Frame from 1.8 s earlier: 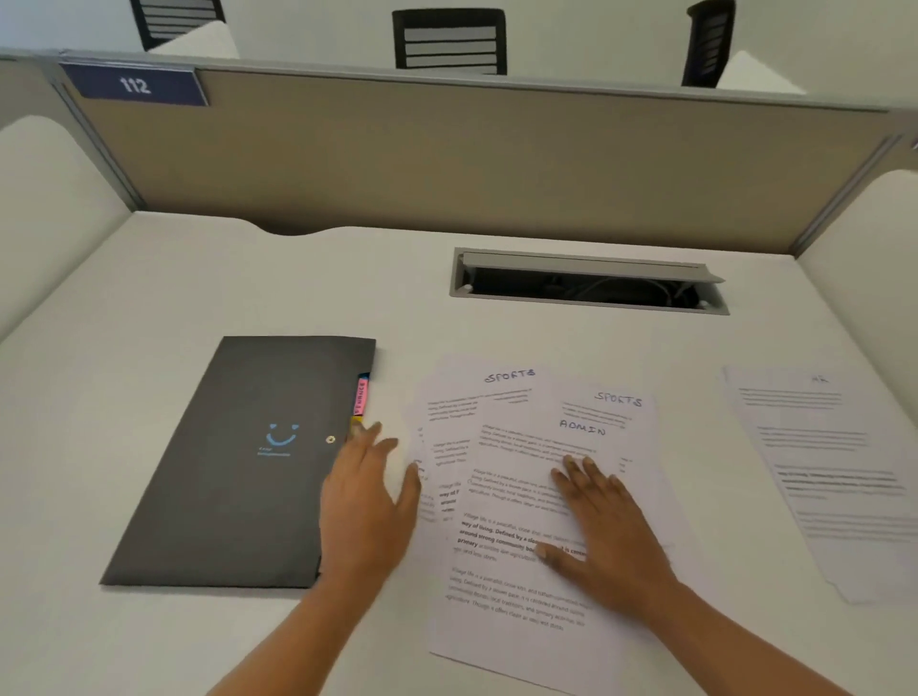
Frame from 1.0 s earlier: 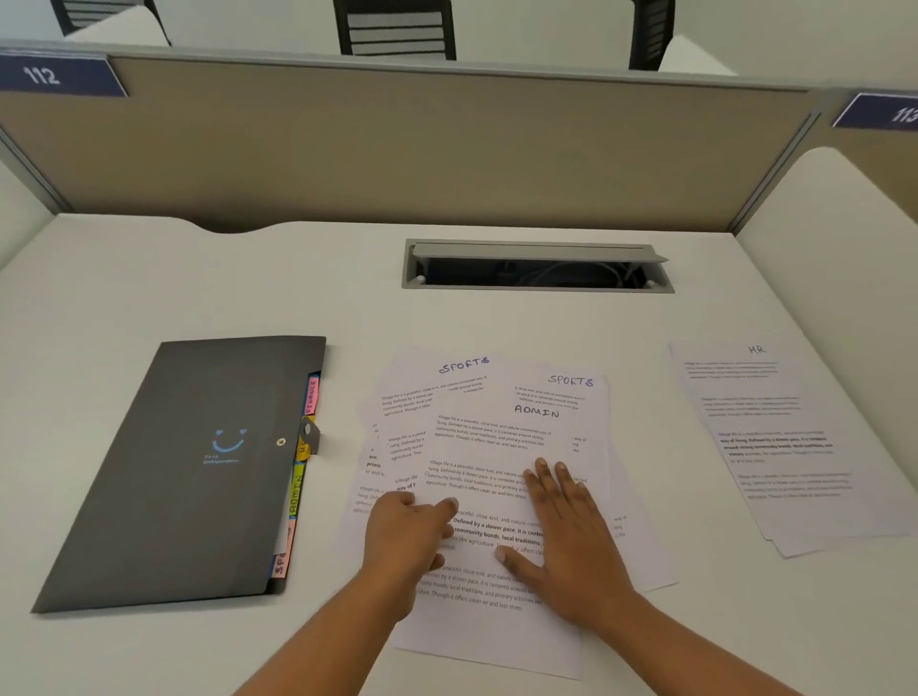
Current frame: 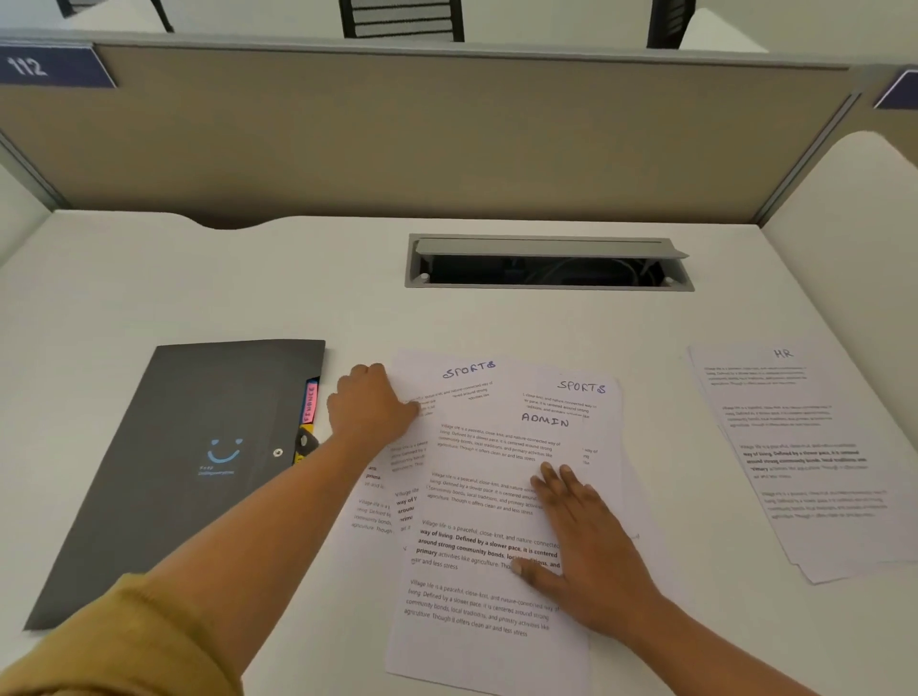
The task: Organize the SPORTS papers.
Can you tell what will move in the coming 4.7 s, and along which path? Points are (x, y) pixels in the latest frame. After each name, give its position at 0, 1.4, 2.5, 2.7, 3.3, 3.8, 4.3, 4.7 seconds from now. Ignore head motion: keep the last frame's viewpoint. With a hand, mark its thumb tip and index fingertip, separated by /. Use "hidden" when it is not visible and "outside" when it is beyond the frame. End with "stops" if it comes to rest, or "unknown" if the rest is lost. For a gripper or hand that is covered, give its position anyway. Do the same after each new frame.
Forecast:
printed sheets headed SPORTS: (438, 405) (434, 398) (425, 376) (426, 359) (400, 247) (439, 426) (425, 512) (407, 554)
left hand: (419, 401)/(381, 374) (430, 407)/(401, 341) (423, 397)/(362, 348) (405, 362)/(372, 341) (364, 237)/(374, 237) (341, 347)/(424, 351) (350, 331)/(369, 316) (373, 331)/(398, 359)
right hand: (513, 553)/(538, 466) (511, 556)/(536, 471) (479, 363)/(498, 362) (487, 336)/(505, 338) (547, 254)/(551, 245) (562, 389)/(552, 378) (568, 439)/(557, 425) (568, 471)/(558, 452)

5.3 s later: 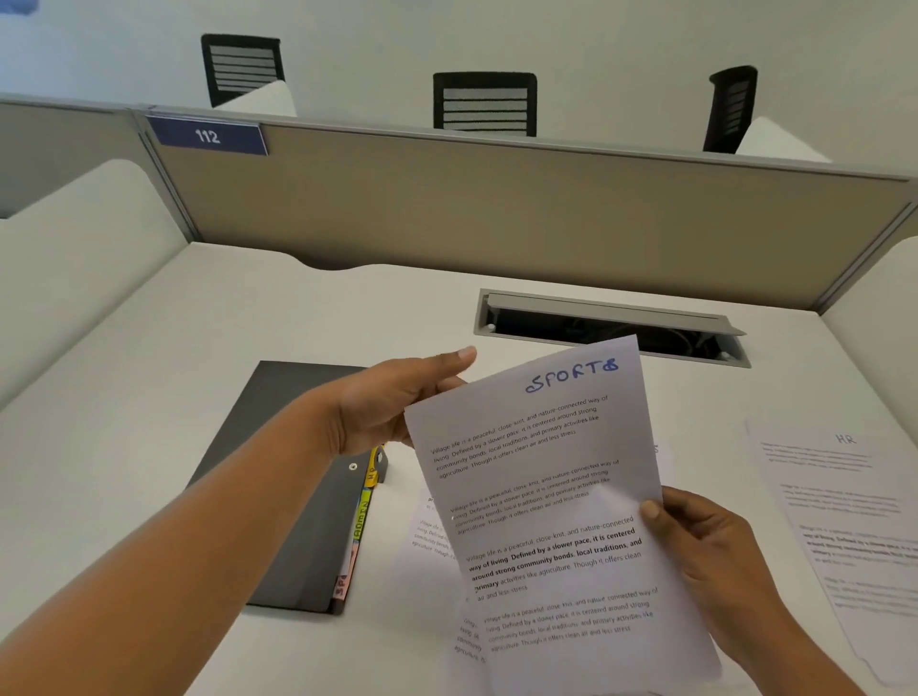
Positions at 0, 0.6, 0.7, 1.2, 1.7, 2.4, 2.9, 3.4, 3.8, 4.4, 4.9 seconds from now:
printed sheets headed SPORTS: (552, 524) (570, 516) (569, 520) (572, 486) (538, 504) (470, 492) (454, 487) (470, 465) (455, 448) (538, 299) (441, 509)
printed sheets headed SPORTS: (666, 462) (666, 462) (666, 462) (666, 462) (666, 462) (642, 464) (626, 454) (655, 399) (687, 293) (554, 489) (556, 474)
left hand: (473, 357)/(487, 414) (478, 414)/(490, 381) (482, 444)/(489, 408) (424, 450)/(436, 437) (450, 463)/(480, 471) (409, 467)/(420, 452) (394, 464)/(402, 449) (403, 441)/(410, 427) (398, 421)/(394, 363) (449, 399)/(494, 420) (471, 425)/(455, 373)
right hand: (643, 514)/(624, 499) (650, 509)/(629, 494) (648, 506)/(630, 491) (695, 489)/(684, 478) (599, 495)/(590, 483) (645, 468)/(673, 485) (648, 461)/(659, 468) (728, 343)/(728, 348) (835, 213)/(842, 216) (635, 363)/(628, 366) (638, 392)/(637, 387)

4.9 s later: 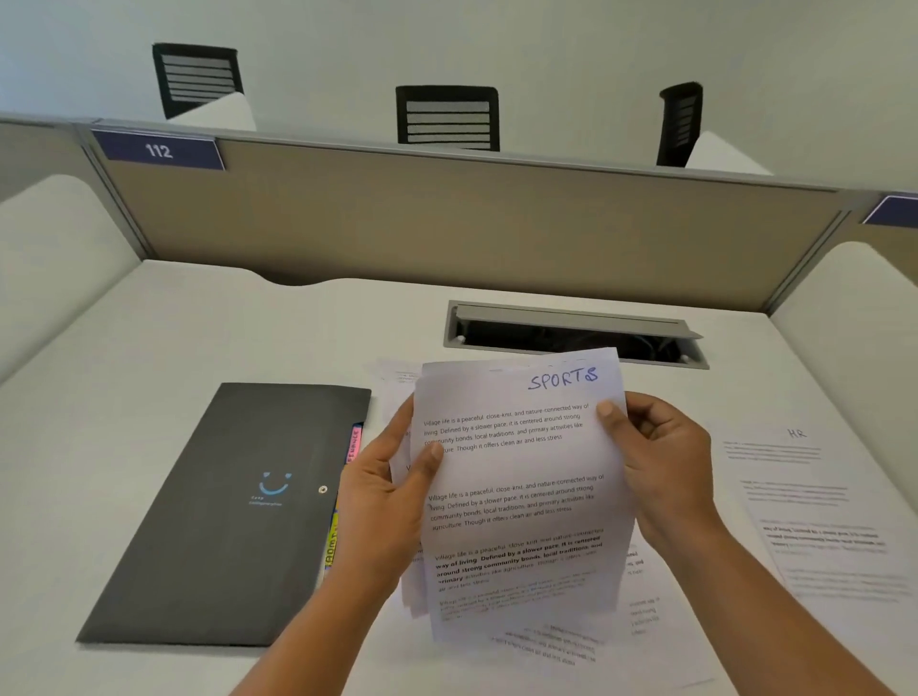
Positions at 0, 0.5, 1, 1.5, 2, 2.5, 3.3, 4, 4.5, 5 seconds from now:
printed sheets headed SPORTS: (413, 531) (429, 341) (436, 326) (458, 322) (463, 318) (476, 302) (521, 316) hidden hidden hidden
printed sheets headed SPORTS: (525, 491) (515, 519) (480, 526) (481, 531) (490, 509) (494, 507) (518, 494) (555, 454) (584, 460) (566, 501)
left hand: (441, 443)/(422, 391) (429, 457)/(445, 446) (405, 456)/(417, 447) (406, 456)/(416, 455) (401, 447)/(418, 435) (420, 443)/(368, 375) (456, 452)/(466, 436) (500, 422)/(518, 404) (514, 464)/(533, 441) (504, 503)/(510, 467)
right hand: (603, 402)/(601, 398) (619, 389)/(596, 395) (590, 388)/(579, 392) (543, 437)/(552, 408) (576, 414)/(577, 415) (593, 389)/(567, 400) (556, 461)/(556, 446) (599, 437)/(606, 405) (605, 474)/(613, 435) (583, 518)/(593, 483)

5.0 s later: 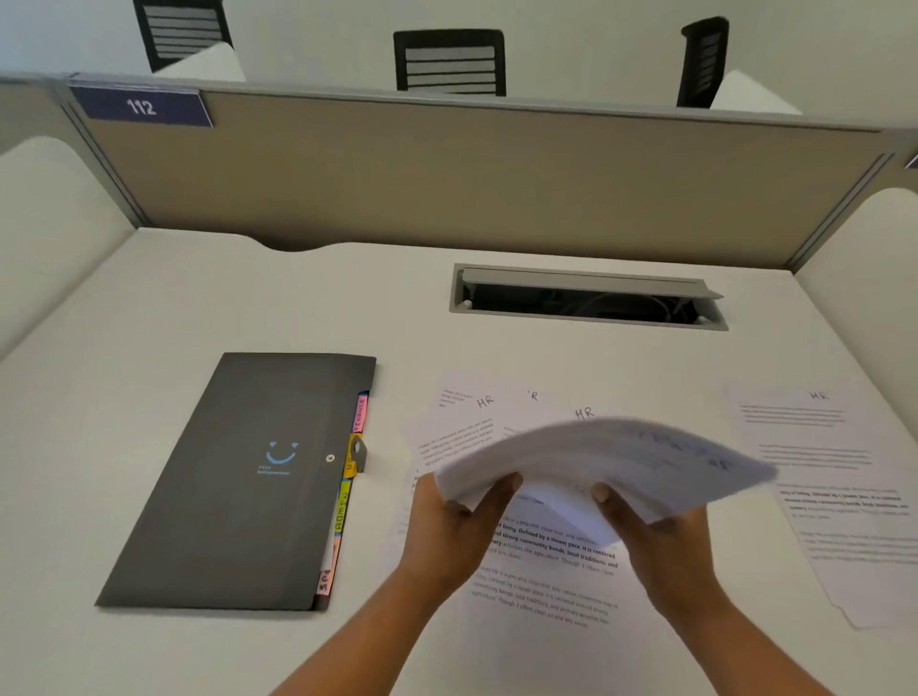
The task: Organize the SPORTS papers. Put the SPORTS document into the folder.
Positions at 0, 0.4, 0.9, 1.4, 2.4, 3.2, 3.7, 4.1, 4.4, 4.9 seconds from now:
black folder with smiley and coloured tabs: (244, 476) (244, 476) (244, 476) (244, 476) (244, 476) (217, 456) (225, 458) (226, 465) stops
printed sheets headed SPORTS: (581, 471) (566, 439) (491, 473) (471, 504) (494, 495) (497, 493) (497, 492) (500, 492) (492, 493) (482, 487)
left hand: (515, 472)/(520, 435) (505, 458)/(520, 446) (451, 464)/(445, 448) (364, 466)/(378, 467) (337, 536)/(291, 486) (302, 510)/(253, 443) (276, 569)/(269, 468) (237, 579)/(287, 509) (268, 548)/(248, 495) (223, 546)/(239, 492)
right hand: (598, 486)/(610, 451) (588, 477)/(593, 441) (570, 485)/(550, 479) (542, 502)/(527, 496) (549, 512)/(537, 514) (552, 506)/(540, 499) (558, 505)/(546, 496) (560, 506)/(549, 500) (550, 504)/(539, 496) (545, 498)/(532, 492)

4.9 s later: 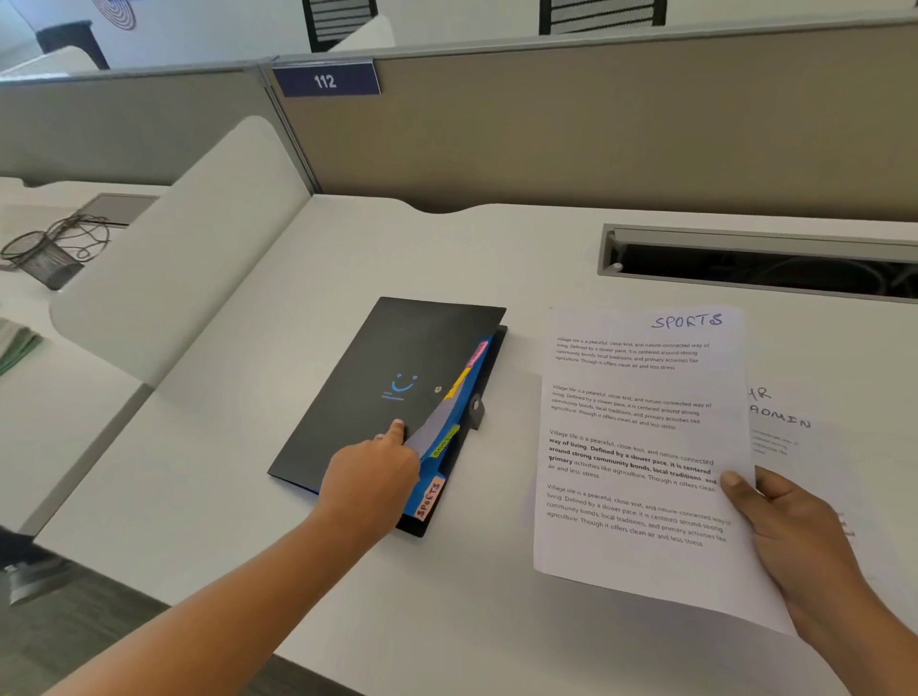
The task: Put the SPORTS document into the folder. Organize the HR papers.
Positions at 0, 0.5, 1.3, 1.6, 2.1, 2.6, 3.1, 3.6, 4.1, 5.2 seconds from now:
black folder with smiley and coloured tabs: (390, 402) (399, 393) (411, 381) (427, 376) (438, 382) (442, 391) (457, 395) (453, 402) (440, 410) (402, 404)
printed sheets headed SPORTS: (645, 453) (616, 443) (560, 403) (536, 388) (533, 376) (505, 397) (509, 399) (508, 407) hidden hidden
left hand: (397, 468)/(408, 425) (403, 464)/(406, 428) (415, 449)/(432, 429) (424, 425)/(447, 415) (436, 430)/(455, 403) (452, 431)/(473, 416) (488, 427)/(493, 405) (487, 423)/(490, 421) (506, 478)/(516, 464) (667, 515)/(622, 495)
right hand: (722, 475)/(708, 466) (701, 456)/(681, 443) (641, 377)/(623, 372) (594, 347)/(575, 351) (590, 334)/(572, 335) (512, 397)/(526, 349) (483, 413)/(492, 362) (488, 418)/(497, 387) (586, 470)/(582, 458) (802, 565)/(840, 548)

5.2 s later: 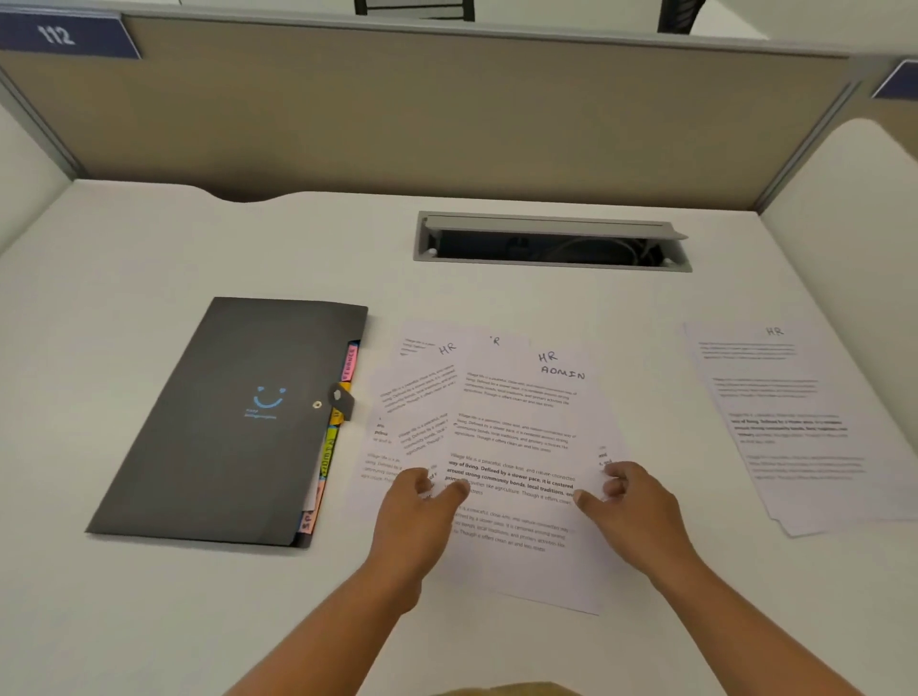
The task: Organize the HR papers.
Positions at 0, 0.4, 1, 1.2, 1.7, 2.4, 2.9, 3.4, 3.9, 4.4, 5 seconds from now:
printed sheet headed HR: (548, 356) (548, 356) (610, 453) (618, 457) (649, 410) (595, 385) (542, 403) (516, 407) (513, 408) (499, 409) (463, 401)
small stack of sheets headed HR: (792, 423) (792, 423) (792, 423) (792, 423) (792, 423) (792, 423) (746, 426) (736, 417) (722, 409) (671, 375) (666, 370)
left hand: (462, 477)/(432, 467) (500, 492)/(448, 470) (509, 524)/(478, 458) (504, 527)/(475, 459) (548, 459)/(498, 408) (564, 356)/(572, 354) (518, 381)/(524, 384) (489, 388)/(496, 389) (486, 389)/(493, 389) (470, 390)/(476, 390) (431, 388)/(438, 386)
right hand: (574, 493)/(602, 471) (560, 508)/(597, 472) (595, 480)/(609, 488) (610, 451)/(610, 462) (730, 404)/(719, 407) (786, 421)/(807, 423) (753, 471)/(843, 461) (771, 474)/(835, 478) (743, 478)/(805, 482) (764, 442)/(787, 445) (724, 426)/(733, 429)

